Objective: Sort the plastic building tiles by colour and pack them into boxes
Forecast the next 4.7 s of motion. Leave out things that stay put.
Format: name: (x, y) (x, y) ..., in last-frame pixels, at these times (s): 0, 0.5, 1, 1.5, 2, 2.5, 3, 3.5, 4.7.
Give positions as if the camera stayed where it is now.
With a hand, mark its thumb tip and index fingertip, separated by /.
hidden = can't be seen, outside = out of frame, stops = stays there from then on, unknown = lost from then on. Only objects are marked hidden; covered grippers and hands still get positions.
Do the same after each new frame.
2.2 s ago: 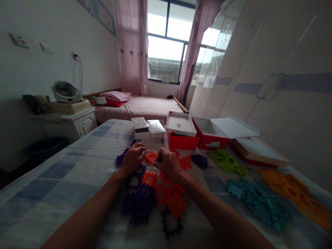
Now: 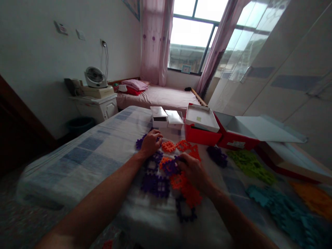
purple square tile: (171, 167) (168, 166) (168, 169) (166, 167) (208, 149) hidden hidden hidden hidden
purple open square frame tile: (186, 209) (186, 209) (186, 209) (186, 209) (186, 209) (186, 209) (182, 197) (179, 174) hidden
purple four-pane square tile: (162, 187) (162, 187) (162, 187) (162, 187) (162, 187) (162, 187) (162, 187) (162, 187) (215, 150)
right hand: (179, 163)/(177, 165) (170, 170)/(170, 159) (170, 168)/(171, 164) (170, 176)/(170, 167) (210, 147)/(212, 150) (198, 199)/(191, 184) (186, 204)/(183, 205) (179, 181)/(179, 184) (218, 151)/(216, 148)

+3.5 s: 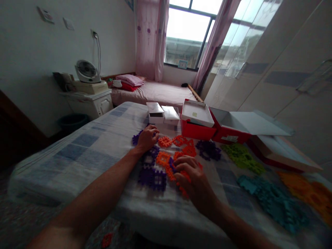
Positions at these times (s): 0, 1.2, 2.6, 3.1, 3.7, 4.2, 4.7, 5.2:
purple four-pane square tile: (159, 181) (210, 144) hidden hidden hidden hidden hidden hidden
purple solid square tile: (147, 176) (147, 176) (149, 157) (151, 156) (215, 139) hidden hidden hidden
purple open square frame tile: (149, 160) (149, 160) (148, 160) (151, 159) (213, 142) hidden hidden hidden
purple four-pane square tile: hidden (153, 151) (153, 151) (153, 151) (153, 151) (153, 151) (153, 151) (151, 137)
left hand: (157, 134)/(160, 133) (157, 134)/(159, 134) (142, 125)/(146, 123) (143, 125)/(147, 124) (143, 126)/(146, 125) (141, 126)/(146, 124) (136, 125)/(140, 122) (135, 125)/(139, 122)
right hand: (175, 173)/(175, 177) (212, 144)/(211, 142) (150, 166)/(150, 151) (160, 162)/(152, 149) (214, 140)/(217, 133) (191, 142)/(188, 138) (154, 156)/(154, 148) (154, 136)/(153, 136)

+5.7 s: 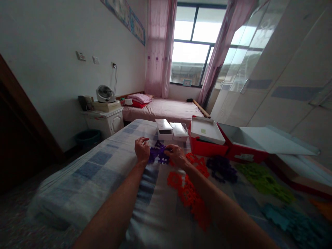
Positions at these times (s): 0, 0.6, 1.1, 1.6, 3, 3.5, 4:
purple four-pane square tile: (163, 156) (226, 151) (224, 162) hidden hidden hidden hidden
purple perforated square tile: (164, 158) (164, 158) (164, 158) (164, 158) (151, 157) (153, 155) (249, 161)
left hand: (146, 142)/(149, 140) (147, 143)/(150, 140) (148, 143)/(151, 141) (147, 143)/(150, 140) (140, 141)/(144, 139) (139, 141)/(144, 139) (143, 141)/(147, 139)
right hand: (165, 152)/(163, 150) (227, 153)/(226, 147) (229, 157)/(226, 154) (230, 158)/(229, 156) (154, 157)/(153, 158) (157, 157)/(154, 151) (249, 161)/(245, 156)

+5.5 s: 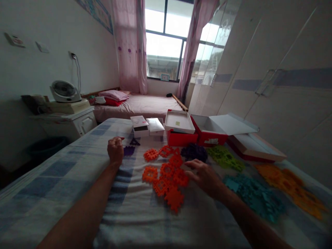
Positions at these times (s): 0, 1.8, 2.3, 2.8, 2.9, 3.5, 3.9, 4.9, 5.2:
orange solid square tile: (174, 199) (174, 199) (172, 200) (184, 177) (183, 178) (200, 199) (209, 196) hidden hidden
orange perforated square tile: (181, 178) (203, 194) (213, 195) (213, 195) (213, 195) hidden hidden hidden hidden
orange square frame tile: hidden (181, 177) (181, 177) (182, 180) (182, 181) (200, 202) (208, 200) hidden hidden
orange four-pane square tile: (161, 187) (161, 187) (161, 187) (161, 187) (161, 187) (161, 187) (161, 187) (174, 190) (184, 199)
orange cut-out tile: hidden (171, 190) (171, 190) (171, 190) (171, 190) (171, 190) (170, 192) (186, 197) (197, 203)
right hand: (187, 170)/(184, 165) (200, 198)/(197, 182) (171, 210)/(174, 186) (185, 182)/(183, 170) (181, 181)/(180, 172) (202, 207)/(197, 188) (165, 197)/(166, 183) (181, 202)/(175, 191) (194, 210)/(187, 198)

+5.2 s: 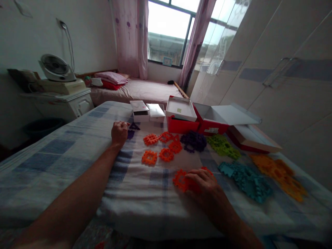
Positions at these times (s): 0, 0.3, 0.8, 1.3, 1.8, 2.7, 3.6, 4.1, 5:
orange square frame tile: (167, 155) (167, 155) (167, 155) (166, 154) (167, 157) (175, 170) (171, 183) stops
orange pentagon tile: (175, 147) (175, 147) (175, 147) (175, 147) (175, 147) (175, 147) (173, 148) (174, 148) (177, 164)
right hand: (190, 190)/(185, 180) (191, 184)/(186, 180) (195, 175)/(189, 169) (165, 159)/(167, 153) (169, 164)/(167, 153) (177, 179)/(172, 165) (171, 151)/(173, 144) (172, 151)/(174, 143) (182, 160)/(176, 151)

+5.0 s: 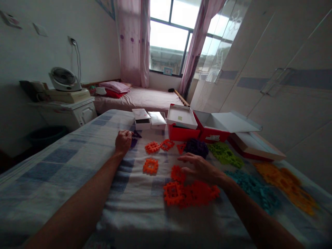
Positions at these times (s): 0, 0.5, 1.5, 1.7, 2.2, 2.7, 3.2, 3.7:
orange triangle tile: (181, 148) (181, 148) (175, 144) (172, 142) (169, 138) hidden hidden hidden
left hand: (130, 133)/(134, 135) (130, 133)/(134, 135) (130, 133)/(135, 134) (131, 133)/(135, 134) (131, 132)/(135, 134) (131, 133)/(135, 135) (132, 132)/(136, 135) (151, 143)/(154, 144)
right hand: (184, 169)/(178, 160) (181, 150)/(179, 151) (179, 147)/(175, 142) (172, 145)/(172, 139) (170, 142)/(172, 137) (181, 174)/(176, 160) (164, 149)/(163, 143) (161, 178)/(157, 161)

